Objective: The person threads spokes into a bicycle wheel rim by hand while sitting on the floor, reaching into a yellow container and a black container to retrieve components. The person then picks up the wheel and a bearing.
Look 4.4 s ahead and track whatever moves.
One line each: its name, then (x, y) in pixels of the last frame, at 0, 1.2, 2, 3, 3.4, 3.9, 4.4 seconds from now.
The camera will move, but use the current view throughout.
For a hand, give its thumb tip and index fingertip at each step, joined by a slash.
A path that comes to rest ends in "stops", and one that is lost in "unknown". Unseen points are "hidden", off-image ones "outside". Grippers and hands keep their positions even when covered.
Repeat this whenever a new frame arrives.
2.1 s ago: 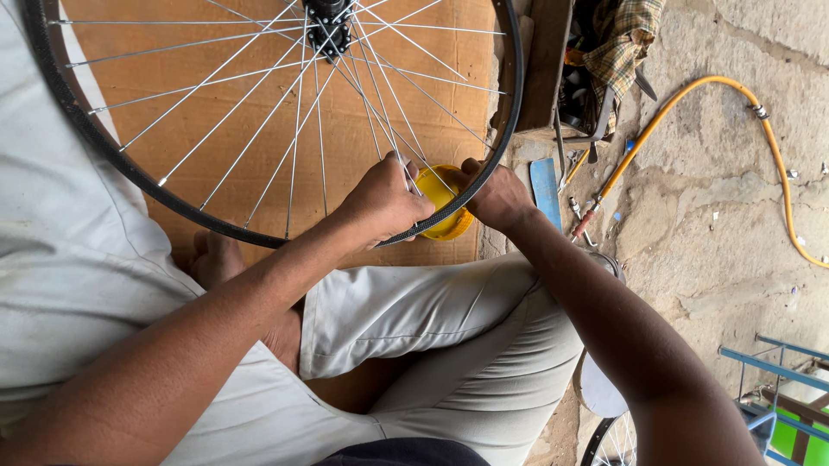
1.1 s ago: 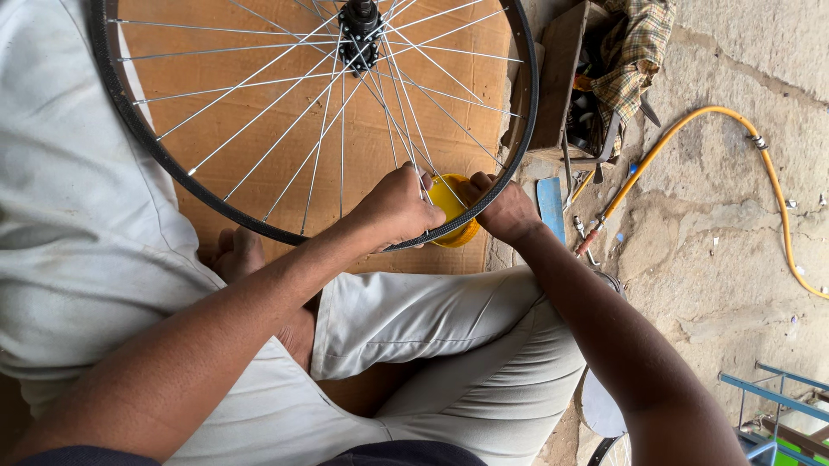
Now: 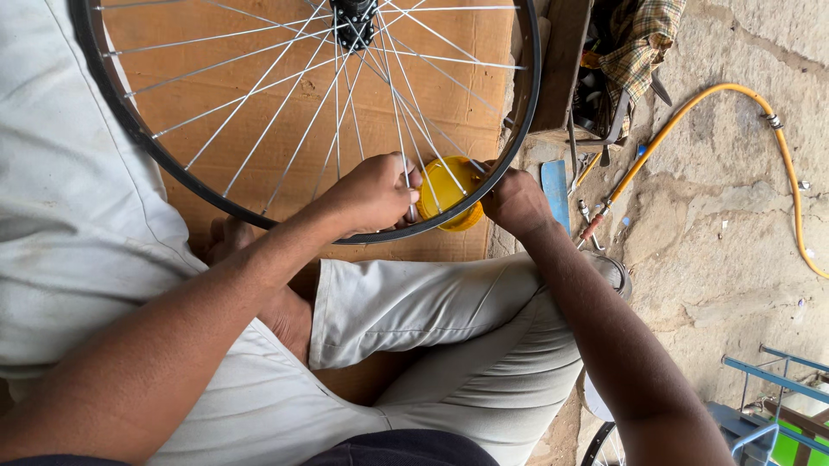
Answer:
black-rimmed bicycle wheel with silver spokes: (350, 28) (351, 28) (350, 18) (425, 71) (445, 76) (432, 71) (427, 73)
left hand: (414, 195)/(414, 189) (434, 189)/(437, 172) (418, 179)/(419, 160) (417, 194)/(412, 159) (418, 193)/(413, 158) (422, 195)/(415, 157) (427, 195)/(420, 165)
right hand: (476, 190)/(470, 166) (429, 178)/(435, 164) (427, 153)/(430, 150) (461, 222)/(462, 211) (434, 236)/(437, 225) (448, 234)/(445, 220) (429, 236)/(442, 224)

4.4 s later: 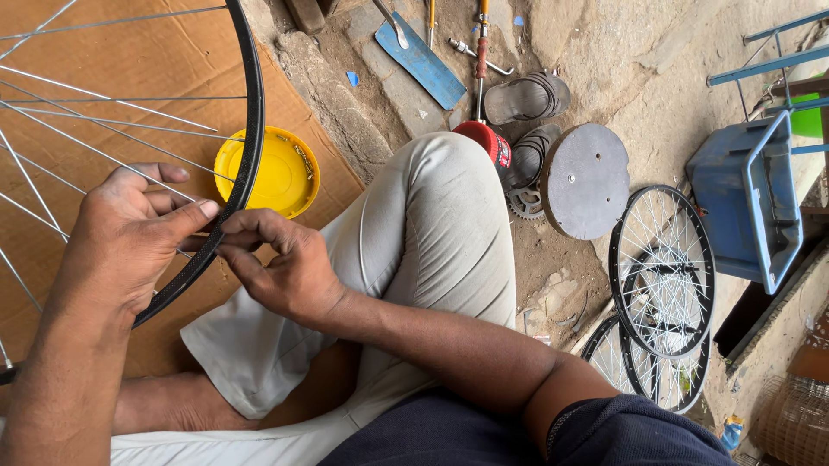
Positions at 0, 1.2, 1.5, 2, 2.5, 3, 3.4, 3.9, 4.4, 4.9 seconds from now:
black-rimmed bicycle wheel with silver spokes: (52, 97) outside outside outside outside outside outside outside outside outside
left hand: (206, 204)/(187, 175) (206, 209)/(187, 176) (206, 212)/(183, 185) (194, 198)/(200, 204) (232, 200)/(226, 213) (244, 209)/(240, 225) (243, 220)/(241, 229) (244, 243)/(233, 250) outside (106, 185)/(127, 184)
right hand: (227, 246)/(231, 225) (231, 236)/(239, 218) (233, 226)/(252, 206) (227, 226)/(228, 221) (263, 228)/(259, 221) (269, 234)/(266, 228) (281, 236)/(279, 229) (296, 181)/(265, 147) (205, 301)/(181, 291) (208, 302)/(195, 293)

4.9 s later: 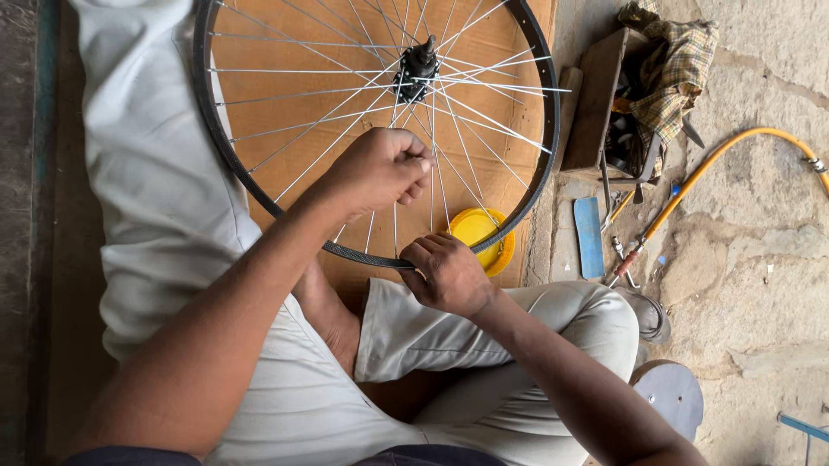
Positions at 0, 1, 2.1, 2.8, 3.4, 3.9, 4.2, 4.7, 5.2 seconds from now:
black-rimmed bicycle wheel with silver spokes: (411, 80) (409, 86) (389, 79) (396, 83) (392, 86) (386, 85) (388, 88) (390, 85) (395, 87)
left hand: (434, 166)/(434, 172) (419, 139)/(421, 152) (456, 186)/(463, 187) (479, 229)/(474, 232) (465, 221)/(462, 216) (462, 220)/(464, 211) stops
right hand: (403, 271)/(406, 259) (432, 133)/(426, 126) (514, 254)/(492, 241) (494, 233)/(489, 219) (501, 237)/(499, 236) (522, 232)/(520, 226) (560, 191)/(543, 193) (542, 181)/(528, 180) (562, 151)/(542, 143)

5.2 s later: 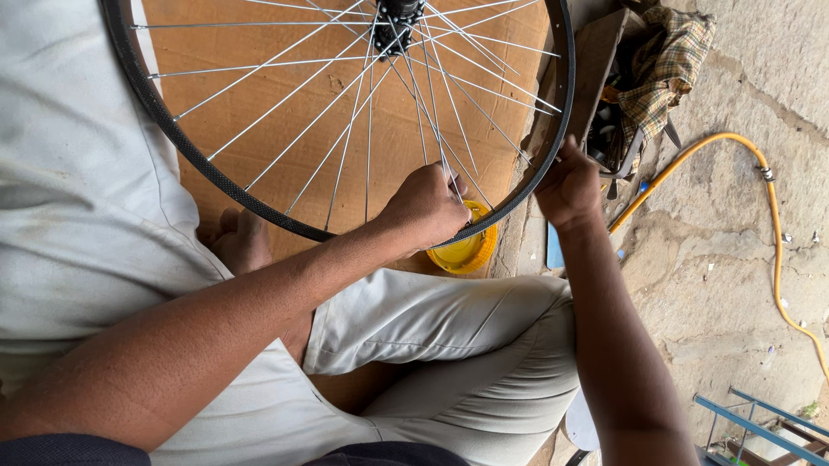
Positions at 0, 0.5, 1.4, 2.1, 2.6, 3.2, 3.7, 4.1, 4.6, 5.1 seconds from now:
right hand: (564, 140)/(545, 128) (561, 78)/(564, 42) (563, 76)/(557, 63) (585, 37)/(568, 19) (569, 26)/(564, 20) (604, 166)/(598, 172) (491, 268)/(482, 258) (473, 249)/(479, 248) (474, 248)/(479, 250) (474, 242)/(484, 240)

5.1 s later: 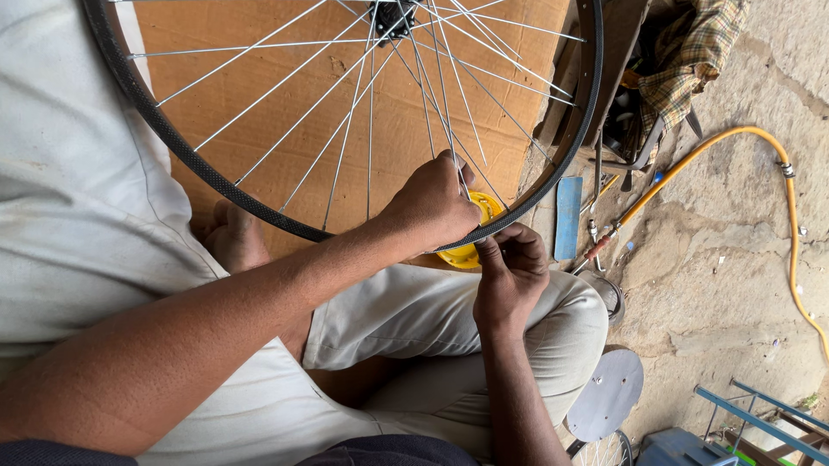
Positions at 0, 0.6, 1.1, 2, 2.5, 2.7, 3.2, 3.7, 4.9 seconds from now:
black-rimmed bicycle wheel with silver spokes: (390, 22) (384, 25) (392, 27) (404, 20) (398, 21) (404, 20) (414, 27) (395, 19) (403, 23)
left hand: (462, 210)/(460, 186) (476, 206)/(455, 174) (489, 217)/(460, 185) (474, 222)/(455, 187) (475, 214)/(456, 178) (473, 214)/(460, 181) (436, 207)/(397, 197) (486, 204)/(476, 181) (486, 210)/(475, 185)
right hand: (484, 237)/(494, 235) (502, 234)/(505, 228) (500, 217)/(495, 207) (493, 247)/(495, 242) (446, 278)/(439, 262) (445, 273)/(443, 252) (477, 254)/(475, 247) (500, 246)/(497, 233) (487, 236)/(504, 233)

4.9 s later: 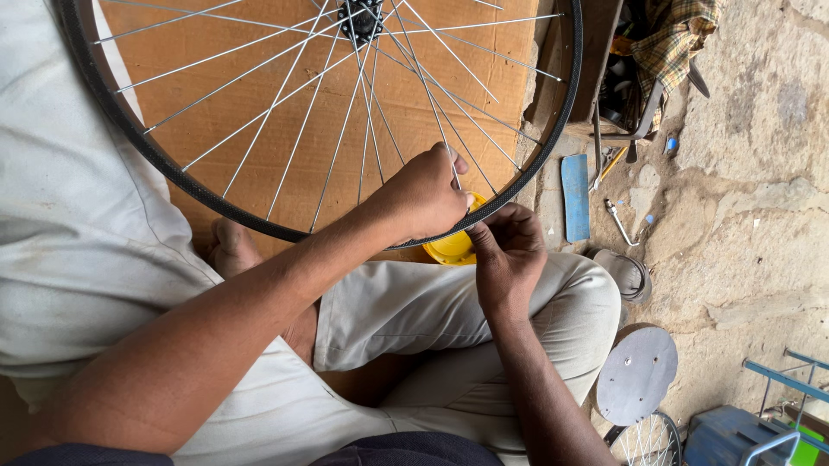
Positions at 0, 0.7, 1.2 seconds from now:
left hand: (469, 196)/(457, 173) (468, 205)/(456, 206) (468, 201)/(445, 205)
right hand: (473, 223)/(490, 217) (466, 226)/(468, 219) (465, 227)/(466, 220)

